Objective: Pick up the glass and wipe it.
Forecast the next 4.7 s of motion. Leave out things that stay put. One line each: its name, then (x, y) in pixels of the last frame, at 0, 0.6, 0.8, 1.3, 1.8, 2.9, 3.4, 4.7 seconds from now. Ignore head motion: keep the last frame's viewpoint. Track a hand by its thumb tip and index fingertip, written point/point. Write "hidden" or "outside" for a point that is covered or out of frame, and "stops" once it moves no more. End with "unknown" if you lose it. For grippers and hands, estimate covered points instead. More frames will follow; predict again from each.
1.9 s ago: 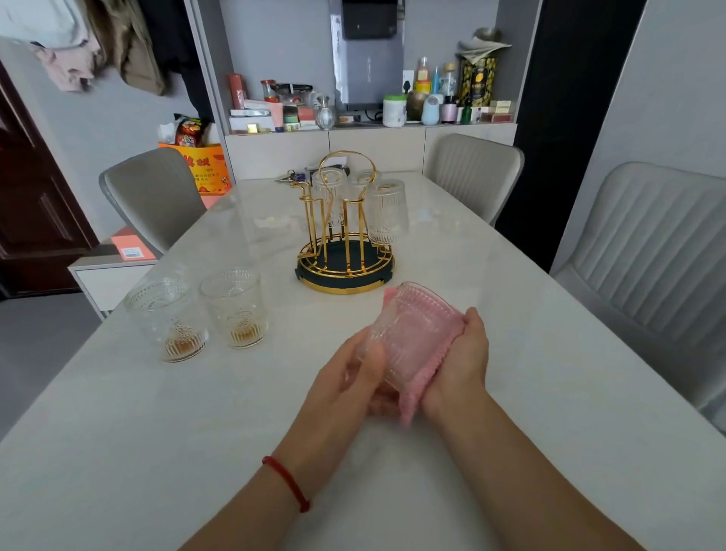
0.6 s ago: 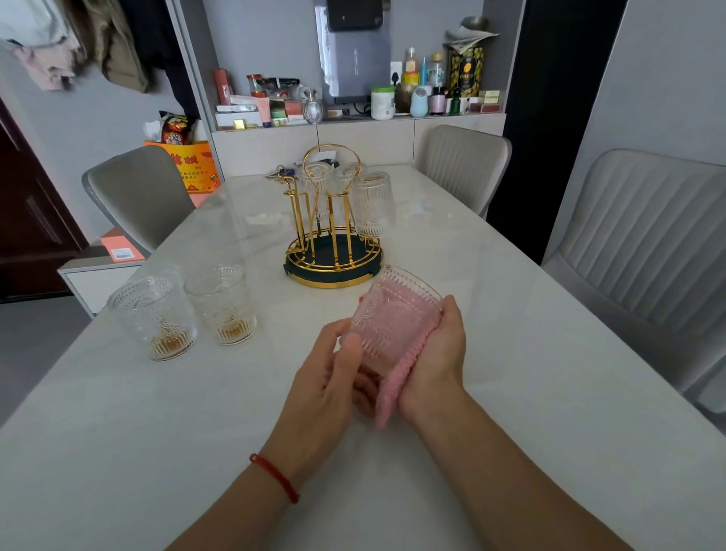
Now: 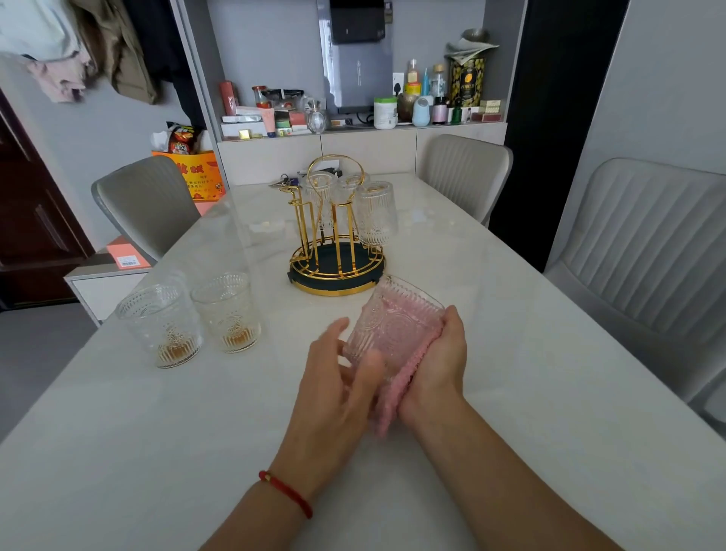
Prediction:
clear ribbed drinking glass: (392, 327) (392, 326) (390, 322) (392, 321) (396, 320) (393, 318) (386, 319) (306, 321)
pink cloth: (405, 361) (406, 357) (400, 365) (399, 366) (399, 370) (393, 371) (390, 369) (341, 325)
left hand: (376, 343)/(364, 329) (395, 361)/(361, 331) (374, 345)/(368, 339) (377, 345)/(365, 347) (392, 350)/(369, 330) (386, 359)/(354, 332) (386, 347)/(365, 330) (274, 320)/(294, 321)
right hand: (442, 304)/(390, 303) (435, 306)/(383, 304) (427, 301)/(367, 306) (432, 302)/(370, 306) (428, 306)/(374, 306) (427, 311)/(377, 304) (423, 313)/(374, 309) (339, 326)/(340, 307)

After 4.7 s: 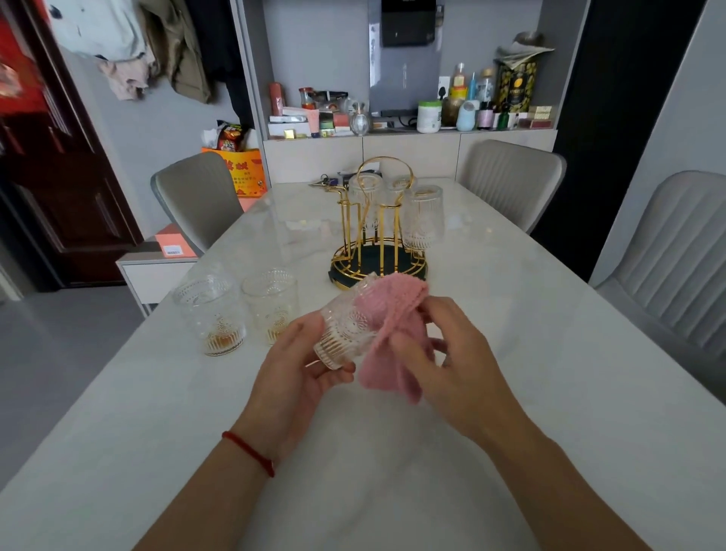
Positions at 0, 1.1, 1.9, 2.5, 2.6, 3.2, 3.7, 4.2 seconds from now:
clear ribbed drinking glass: (353, 323) (344, 372) (343, 378) (332, 394) (330, 396) (338, 389) (335, 379) (352, 375)
pink cloth: (392, 329) (341, 383) (341, 383) (334, 405) (332, 406) (341, 400) (344, 391) (355, 382)
left hand: (323, 319)/(340, 321) (320, 313)/(337, 333) (317, 305)/(337, 345) (323, 321)/(328, 363) (323, 335)/(326, 359) (327, 331)/(342, 354) (311, 322)/(330, 340) (308, 318)/(338, 320)
right hand: (392, 331)/(391, 311) (329, 433)/(362, 444) (362, 428)/(339, 419) (351, 433)/(320, 423) (345, 433)/(332, 439) (356, 413)/(343, 428) (344, 378)/(352, 401) (356, 367)/(328, 357)

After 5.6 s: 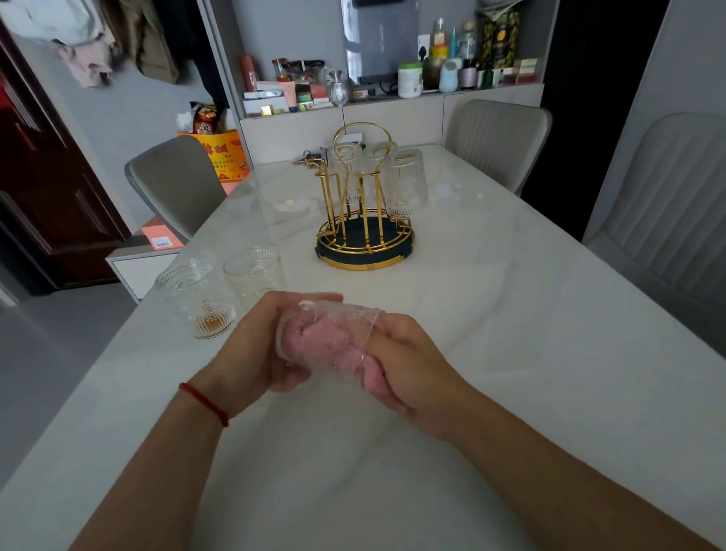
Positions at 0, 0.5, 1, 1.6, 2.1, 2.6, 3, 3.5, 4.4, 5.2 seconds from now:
clear ribbed drinking glass: (329, 339) (331, 333) (339, 332) (339, 333) (339, 339) (330, 328) (335, 332) (332, 329) (333, 327) (345, 321)
pink cloth: (335, 345) (337, 342) (343, 341) (347, 339) (346, 346) (353, 338) (356, 339) (358, 336) (377, 335) (379, 327)
left hand: (299, 290)/(340, 303) (283, 274)/(328, 268) (296, 291)/(329, 279) (303, 284)/(338, 280) (293, 291)/(332, 288) (293, 286)/(316, 284) (303, 286)/(322, 289) (307, 284)/(330, 315) (332, 332)/(318, 297) (311, 290)/(327, 266)
right hand: (363, 337)/(354, 365) (347, 324)/(329, 331) (350, 331)/(333, 334) (357, 319)/(338, 335) (348, 329)/(337, 343) (368, 319)/(347, 336) (368, 316)/(349, 335) (376, 309)/(356, 338) (382, 316)/(362, 322) (390, 312)/(366, 313)

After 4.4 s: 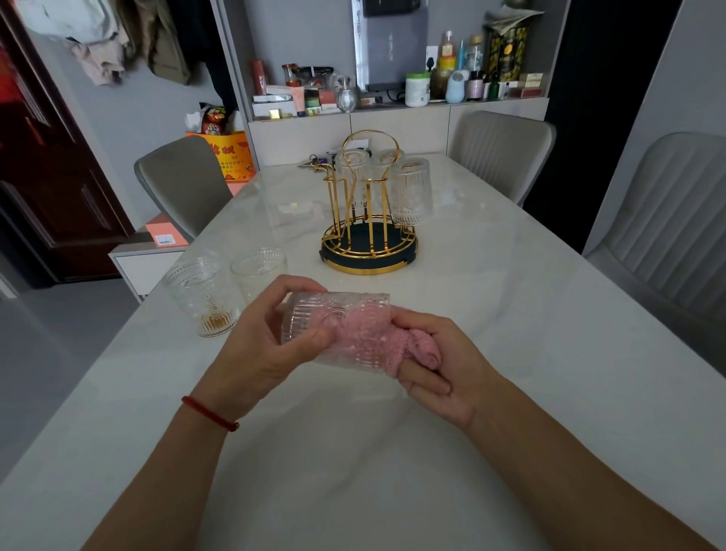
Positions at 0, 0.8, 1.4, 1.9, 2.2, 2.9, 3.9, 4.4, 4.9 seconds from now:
clear ribbed drinking glass: (338, 329) (350, 325) (317, 292) (344, 300) (349, 313) (344, 318) (345, 325) stops
pink cloth: (381, 340) (383, 332) (426, 277) (420, 290) (392, 318) (381, 367) (396, 374) stops
left hand: (337, 335)/(324, 300) (319, 293)/(334, 270) (277, 293)/(309, 286) (301, 292)/(346, 300) (308, 290)/(348, 298) (314, 286)/(337, 292) (311, 291)/(330, 351) (303, 297)/(334, 343) (304, 295)/(329, 344)
right hand: (387, 320)/(367, 326) (394, 317)/(370, 317) (469, 250)/(423, 254) (444, 258)/(408, 250) (388, 286)/(391, 269) (380, 302)/(374, 332) (382, 316)/(390, 341) stops

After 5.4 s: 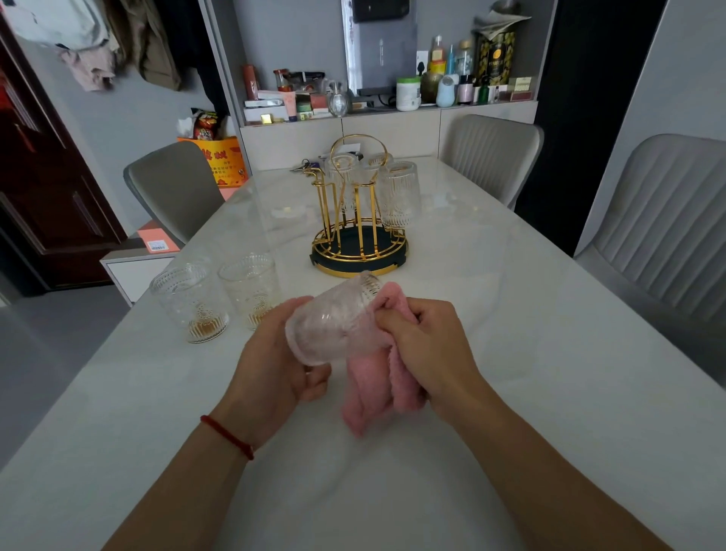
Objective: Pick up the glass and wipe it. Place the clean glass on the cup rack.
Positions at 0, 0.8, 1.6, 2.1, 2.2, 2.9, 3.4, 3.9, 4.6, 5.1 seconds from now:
clear ribbed drinking glass: (337, 322) (339, 336) (312, 310) (306, 321) (304, 296) (293, 159) (301, 146) (308, 198) (310, 190) (310, 190)
pink cloth: (381, 367) (391, 373) (348, 289) (331, 306) (318, 312) (389, 320) (371, 332) (369, 318) (378, 328) (376, 334)
left hand: (302, 304)/(329, 321) (303, 305)/(319, 368) (360, 333)/(323, 267) (369, 341)/(321, 256) (362, 341)/(306, 254) (308, 125)/(264, 131) (318, 118)/(276, 114) (332, 172)/(299, 174) (276, 333)/(268, 304) (291, 299)/(243, 302)
right hand: (378, 312)/(382, 338) (376, 318)/(367, 324) (342, 296)/(327, 270) (331, 312)/(308, 280) (324, 319)/(300, 313) (397, 271)/(392, 286) (381, 309)/(389, 309) (370, 286)/(377, 296) (396, 301)/(378, 298) (379, 309)/(373, 310)

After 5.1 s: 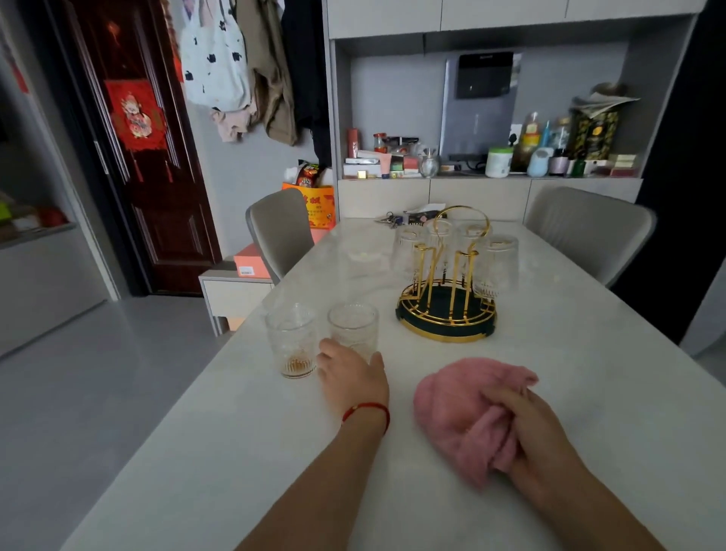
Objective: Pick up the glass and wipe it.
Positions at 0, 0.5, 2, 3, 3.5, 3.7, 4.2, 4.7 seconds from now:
pink cloth: (470, 412) (513, 378) (537, 413) (511, 429) (513, 429) (508, 430) (510, 431) (551, 390)
clear ribbed drinking glass: (354, 333) (445, 367) (515, 390) (505, 396) (516, 391) (510, 386) (507, 383) (472, 381)
left hand: (380, 355)/(335, 349) (456, 392)/(431, 357) (526, 429)/(480, 386) (462, 381)/(486, 430) (485, 397)/(489, 423) (462, 377)/(485, 431) (455, 376)/(484, 447) (448, 389)/(449, 383)
right hand: (476, 387)/(468, 385) (525, 362)/(505, 364) (576, 374)/(515, 364) (557, 371)/(498, 369) (565, 374)/(505, 368) (553, 371)/(492, 369) (549, 372)/(496, 371) (621, 356)/(550, 343)

